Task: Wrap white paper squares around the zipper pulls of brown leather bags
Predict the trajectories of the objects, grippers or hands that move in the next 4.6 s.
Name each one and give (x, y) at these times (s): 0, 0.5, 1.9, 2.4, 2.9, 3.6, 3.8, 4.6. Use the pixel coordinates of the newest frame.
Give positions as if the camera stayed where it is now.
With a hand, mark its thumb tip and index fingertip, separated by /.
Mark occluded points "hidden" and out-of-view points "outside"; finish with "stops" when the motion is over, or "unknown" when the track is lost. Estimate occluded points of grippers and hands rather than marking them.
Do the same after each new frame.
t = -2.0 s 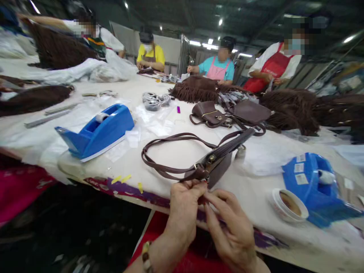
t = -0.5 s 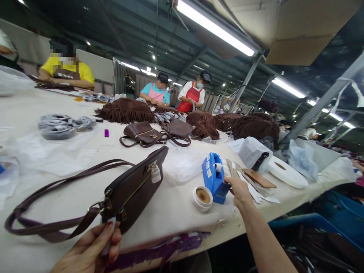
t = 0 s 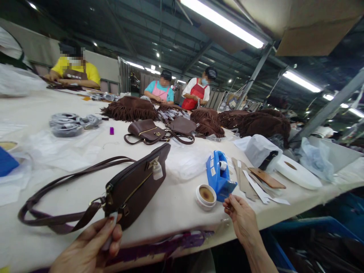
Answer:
brown leather shoulder bag: (136, 188) (135, 183) (131, 177) (131, 182) (137, 184) (132, 186) (131, 187) (129, 188)
white paper square: (111, 226) (112, 219) (104, 227) (105, 224) (112, 223) (111, 229) (110, 226) (108, 227)
left hand: (120, 226)/(114, 221) (115, 218)/(119, 225) (110, 224)/(113, 218) (108, 233)/(98, 235) (118, 232)/(113, 229) (115, 226)/(108, 221) (113, 226)/(109, 222) (113, 225)/(113, 229)
right hand: (229, 194)/(228, 198) (161, 237)/(162, 239) (105, 220)/(109, 223) (119, 218)/(118, 217) (110, 224)/(125, 221) (121, 225)/(130, 224) (123, 221)/(124, 217) (113, 219)/(116, 224)

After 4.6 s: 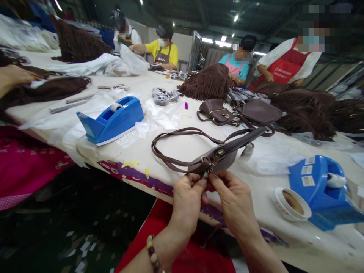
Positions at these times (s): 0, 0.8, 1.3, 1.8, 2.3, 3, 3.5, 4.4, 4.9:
brown leather shoulder bag: (224, 155) (226, 160) (225, 156) (227, 152) (219, 149) (212, 151) (213, 150) (220, 148) (219, 150)
white paper square: (205, 178) (204, 185) (198, 182) hidden hidden hidden hidden hidden hidden
white paper square: hidden hidden hidden hidden hidden hidden hidden (222, 169) (215, 177)
left hand: (207, 178)/(209, 181) (206, 188)/(207, 182) (195, 186)/(197, 183) (210, 186)/(212, 173) (205, 167)/(198, 164) (200, 162)/(192, 164) (202, 161)/(194, 164) (211, 164)/(206, 169) (211, 170)/(208, 172)
right hand: (210, 174)/(209, 179) (206, 181)/(206, 180) (207, 182)/(207, 183) (212, 173)/(210, 176) (201, 176)/(196, 171) (265, 167)/(267, 167) (266, 162)/(268, 163) (226, 171)/(218, 176) (215, 177)/(214, 186)

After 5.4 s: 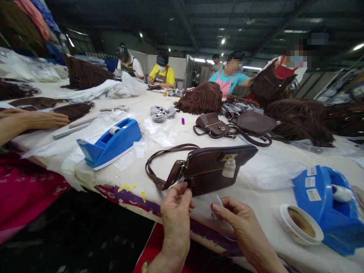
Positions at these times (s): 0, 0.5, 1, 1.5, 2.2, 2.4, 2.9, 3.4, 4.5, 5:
brown leather shoulder bag: (215, 169) (215, 170) (216, 170) (216, 169) (216, 168) (218, 167) (218, 168) (216, 165) (210, 161) (210, 162)
white paper square: (217, 206) (214, 213) (218, 214) (220, 221) (219, 228) (221, 232) (222, 229) (202, 192) (199, 189) (200, 191)
left hand: (190, 190)/(186, 186) (195, 187)/(194, 184) (197, 187)/(194, 185) (191, 180)/(189, 185) (194, 177)/(189, 180) (193, 173)/(190, 179) (196, 175)/(194, 179) (197, 176)/(195, 178) (192, 174)/(194, 178) (192, 174)/(194, 179)
right hand: (214, 205)/(217, 215) (215, 212)/(217, 221) (216, 216)/(216, 223) (219, 222)/(220, 231) (217, 229)/(218, 238) (222, 233)/(221, 242) (221, 229)/(221, 239) (200, 193)/(200, 200) (198, 190)/(196, 197) (198, 192)/(197, 195)

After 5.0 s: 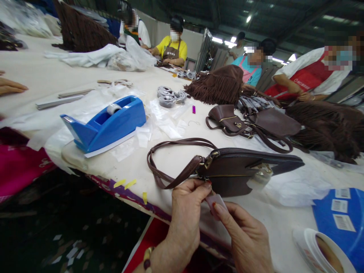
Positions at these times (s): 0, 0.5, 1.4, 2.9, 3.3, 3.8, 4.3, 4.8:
white paper square: (217, 203) (217, 203) (213, 194) (212, 187) (208, 184) (210, 188) (209, 191) (206, 184)
left hand: (211, 183)/(212, 190) (211, 184)/(212, 189) (200, 183)/(208, 186) (211, 183)/(213, 184) (211, 182)/(212, 187) (210, 181)/(214, 188) (207, 185)/(209, 186) (207, 184)/(209, 193)
right hand: (215, 206)/(211, 207) (215, 206)/(212, 206) (212, 197)/(210, 194) (216, 187)/(216, 186) (213, 197)/(211, 185) (219, 198)/(215, 187) (212, 191)/(214, 193) (212, 198)/(205, 192)

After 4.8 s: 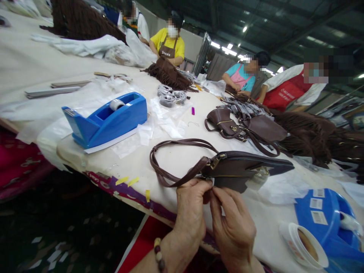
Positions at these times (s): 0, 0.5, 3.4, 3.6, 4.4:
brown leather shoulder bag: (240, 170) (240, 170) (240, 179) (239, 177) (242, 171)
white paper square: (210, 183) (209, 181) (201, 179) (196, 180) (197, 178)
left hand: (211, 182)/(213, 190) (211, 183)/(214, 192) (204, 179)/(202, 183) (199, 180)/(201, 187) (198, 183)/(205, 180)

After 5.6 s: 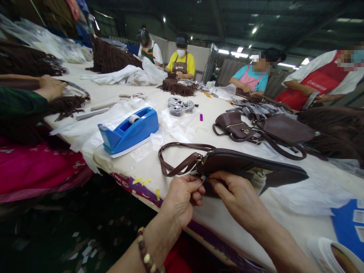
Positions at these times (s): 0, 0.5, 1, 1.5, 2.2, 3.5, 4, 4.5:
brown leather shoulder bag: (245, 169) (243, 173) (245, 175) (245, 175) (245, 173) (247, 172) (247, 176) (245, 176)
white paper square: (202, 179) (206, 182) (205, 181) (204, 186) (204, 181) (204, 183) (203, 186) (201, 189)
right hand: (213, 179)/(206, 184) (211, 180)/(212, 177) (205, 180)/(212, 179) (205, 179)/(212, 184) (208, 188)/(210, 192) (210, 183)/(209, 185) (207, 182)/(206, 188) (207, 184)/(203, 185)

